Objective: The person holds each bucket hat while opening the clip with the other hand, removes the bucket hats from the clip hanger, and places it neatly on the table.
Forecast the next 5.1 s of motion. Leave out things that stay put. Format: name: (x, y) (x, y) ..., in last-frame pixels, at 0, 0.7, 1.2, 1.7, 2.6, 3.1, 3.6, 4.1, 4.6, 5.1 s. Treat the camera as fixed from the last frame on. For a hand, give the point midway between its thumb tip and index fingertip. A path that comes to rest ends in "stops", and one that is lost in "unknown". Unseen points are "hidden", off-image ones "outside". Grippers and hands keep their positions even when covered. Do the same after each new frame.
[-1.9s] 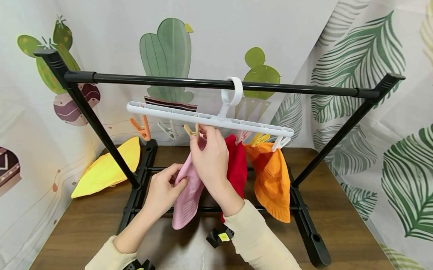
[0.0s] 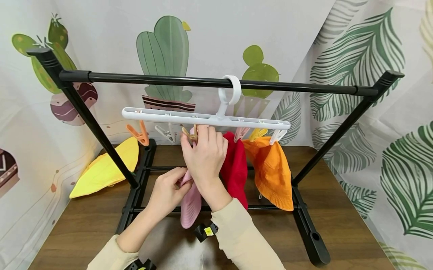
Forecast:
pink bucket hat: (190, 201) (187, 195) (184, 195) (177, 192) (169, 188) (163, 187) (152, 187) (139, 188) (115, 189) (96, 193)
left hand: (191, 181) (187, 178) (183, 179) (176, 176) (161, 175) (154, 175) (140, 177) (122, 178) (94, 177) (65, 182)

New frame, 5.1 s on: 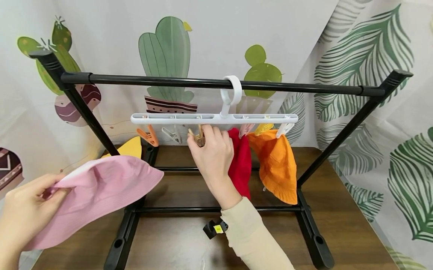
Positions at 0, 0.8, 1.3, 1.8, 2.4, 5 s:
pink bucket hat: (98, 194) hidden hidden (63, 209) (70, 209) (84, 225)

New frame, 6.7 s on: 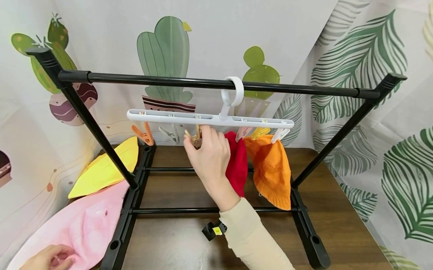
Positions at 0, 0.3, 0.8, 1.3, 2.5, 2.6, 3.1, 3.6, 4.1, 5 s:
pink bucket hat: (76, 227) (65, 233) stops
left hand: (76, 258) (76, 256) (84, 244) (100, 229) (121, 209) (123, 208) (129, 203) (135, 199) (143, 196) (162, 184)
right hand: (196, 133) (196, 134) (198, 133) (198, 132) (194, 133) (195, 133) (198, 135) (206, 142) (214, 153) (234, 169)

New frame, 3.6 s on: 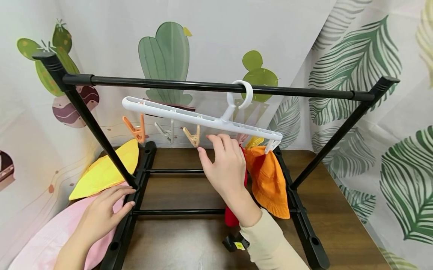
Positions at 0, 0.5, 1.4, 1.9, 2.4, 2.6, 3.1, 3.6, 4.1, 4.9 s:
red bucket hat: (232, 216) (232, 216) (232, 216) (232, 216) (232, 216) (232, 175) stops
left hand: (136, 200) (143, 196) (162, 185) (176, 180) (185, 175) (190, 173) (199, 169) (203, 170) (211, 165) (226, 150)
right hand: (206, 143) (213, 154) (233, 170) (241, 177) (240, 180) (238, 181) (239, 183) (242, 184) (244, 187) (249, 185)

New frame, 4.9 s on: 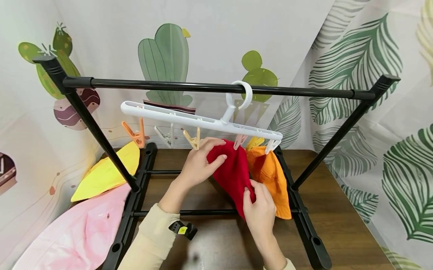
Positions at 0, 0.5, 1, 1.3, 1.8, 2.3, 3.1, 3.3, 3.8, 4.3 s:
left hand: (226, 150) (233, 143) (237, 140) (240, 139) (244, 139) stops
right hand: (249, 186) (252, 186) (255, 185) (258, 184) (261, 183) stops

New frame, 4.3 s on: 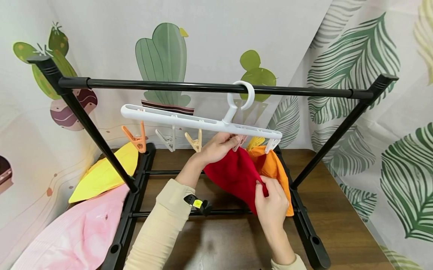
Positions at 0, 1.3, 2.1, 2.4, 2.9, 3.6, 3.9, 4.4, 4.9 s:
red bucket hat: (235, 175) (245, 182) (251, 193) (254, 191) (266, 188) (290, 188) (301, 188) (317, 189) (336, 191)
right hand: (261, 181) (272, 182) (277, 177) (278, 174) (287, 168) (322, 166) (333, 166) (348, 168) (367, 169)

